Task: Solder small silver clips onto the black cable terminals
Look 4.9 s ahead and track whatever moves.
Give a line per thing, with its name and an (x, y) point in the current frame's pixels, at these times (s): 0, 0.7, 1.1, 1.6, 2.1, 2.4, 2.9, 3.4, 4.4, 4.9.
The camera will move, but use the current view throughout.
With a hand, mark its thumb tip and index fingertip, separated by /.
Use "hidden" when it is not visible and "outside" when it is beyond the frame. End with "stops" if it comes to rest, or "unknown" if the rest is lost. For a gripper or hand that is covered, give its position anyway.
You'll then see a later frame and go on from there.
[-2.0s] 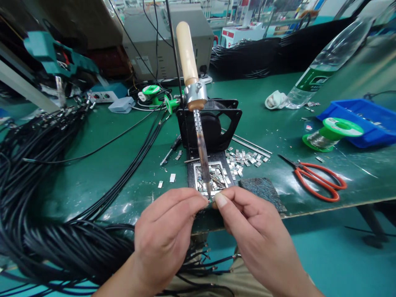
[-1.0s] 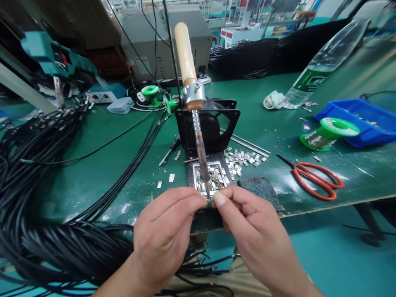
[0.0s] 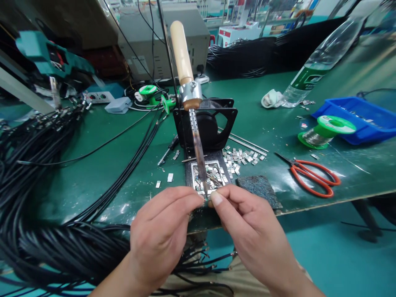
black cable with silver connector: (207, 199) (214, 225) (222, 253) (236, 280) (233, 282) (236, 288) outside outside outside outside
left hand: (187, 200)/(204, 202) (189, 232)/(209, 231) (201, 256)/(218, 270) (204, 285)/outside (200, 295)/outside outside outside outside outside outside
right hand: (212, 191)/(214, 216) (219, 221)/(215, 240) (228, 245)/(228, 274) (243, 278)/outside (244, 284)/outside (249, 283)/outside outside outside outside outside

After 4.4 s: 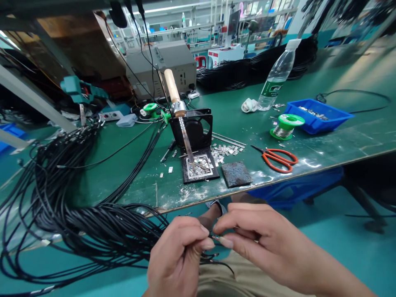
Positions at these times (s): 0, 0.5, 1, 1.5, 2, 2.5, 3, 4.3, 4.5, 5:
black cable with silver connector: (215, 237) (221, 239) (220, 238) (215, 226) (216, 226) (218, 235) (225, 246) (225, 262) (227, 263) (228, 249)
left hand: (209, 236)/(210, 239) (212, 234)/(216, 243) (210, 232)/(215, 246) (209, 226)/(211, 234) (208, 225)/(211, 237) (205, 225)/(208, 244) (210, 230)/(212, 253) (218, 238)/(215, 264) (217, 236)/(216, 263) (217, 240)/(223, 253)
right hand: (220, 237)/(216, 244) (222, 235)/(222, 243) (226, 231)/(220, 239) (225, 228)/(219, 231) (225, 224)/(221, 228) (223, 238)/(214, 233) (229, 232)/(222, 238) (237, 239)/(228, 255) (235, 246)/(233, 258) (235, 243)/(247, 258)

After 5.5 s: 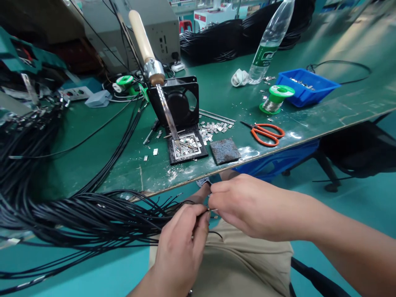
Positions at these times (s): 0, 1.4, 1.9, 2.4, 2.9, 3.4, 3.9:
black cable with silver connector: (210, 211) (201, 201) (199, 196) (196, 190) (194, 185) stops
left hand: (204, 214)/(210, 216) (198, 204)/(197, 204) (199, 195)/(199, 205) (196, 185)/(190, 199) (196, 182)/(186, 193) (197, 180)/(189, 192) (195, 184)/(188, 194)
right hand: (220, 212)/(222, 218) (201, 196)/(205, 210) (199, 191)/(205, 207) (197, 186)/(201, 199) (195, 182)/(199, 196) (197, 182)/(202, 197) (197, 183)/(202, 198)

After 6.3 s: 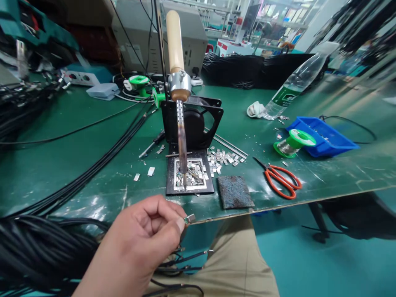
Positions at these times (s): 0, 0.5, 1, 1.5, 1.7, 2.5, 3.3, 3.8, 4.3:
black cable with silver connector: (188, 220) (189, 226) (186, 246) (170, 244) (174, 249) (171, 233) (183, 243) (191, 244) (191, 248)
dark gray square pad: (235, 192) (235, 192) (217, 224) (184, 210) (188, 214) (185, 205) (235, 186) stops
left hand: (186, 221)/(175, 235) (192, 232)/(177, 240) (185, 246)/(173, 261) (174, 244)/(153, 269) (181, 255)/(157, 277) (172, 239)/(149, 261) (188, 244)/(168, 258) (196, 252)/(182, 260) (193, 252)/(181, 257)

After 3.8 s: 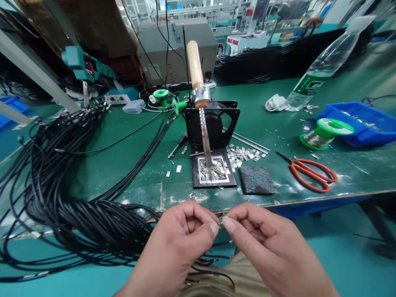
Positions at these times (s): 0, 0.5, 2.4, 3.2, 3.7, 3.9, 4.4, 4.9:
black cable with silver connector: (220, 223) (221, 226) (215, 200) (214, 189) (213, 184) stops
short piece of solder wire: hidden hidden (229, 206) (225, 197) (225, 192) stops
left hand: (226, 227)/(215, 234) (223, 228)/(214, 232) (215, 206)/(207, 209) (214, 192)/(208, 195) (213, 189)/(207, 191) (213, 187)/(206, 190) (213, 186)/(207, 188) (212, 184)/(206, 188)
right hand: (223, 218)/(223, 234) (222, 218)/(223, 234) (237, 210)/(238, 217) (221, 197)/(222, 199) (222, 192)/(221, 196) (221, 191)/(219, 192) (220, 190)/(220, 193) (219, 188)/(219, 191)

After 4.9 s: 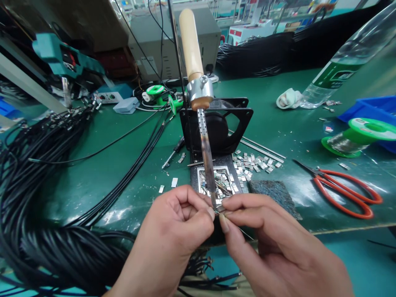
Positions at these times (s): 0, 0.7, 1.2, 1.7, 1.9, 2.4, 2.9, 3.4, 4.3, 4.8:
black cable with silver connector: (217, 210) (217, 212) (218, 215) (232, 266) (239, 296) outside outside outside outside outside
short piece of solder wire: (233, 224) (232, 225) (234, 229) (254, 266) (266, 294) outside hidden hidden hidden hidden
left hand: (215, 213)/(207, 219) (214, 216)/(206, 221) (215, 220)/(207, 227) (231, 266)/(223, 285) outside outside outside outside outside outside
right hand: (225, 220)/(225, 227) (230, 224)/(229, 233) (227, 225)/(226, 234) (243, 260)/(243, 273) (250, 282)/outside outside unknown

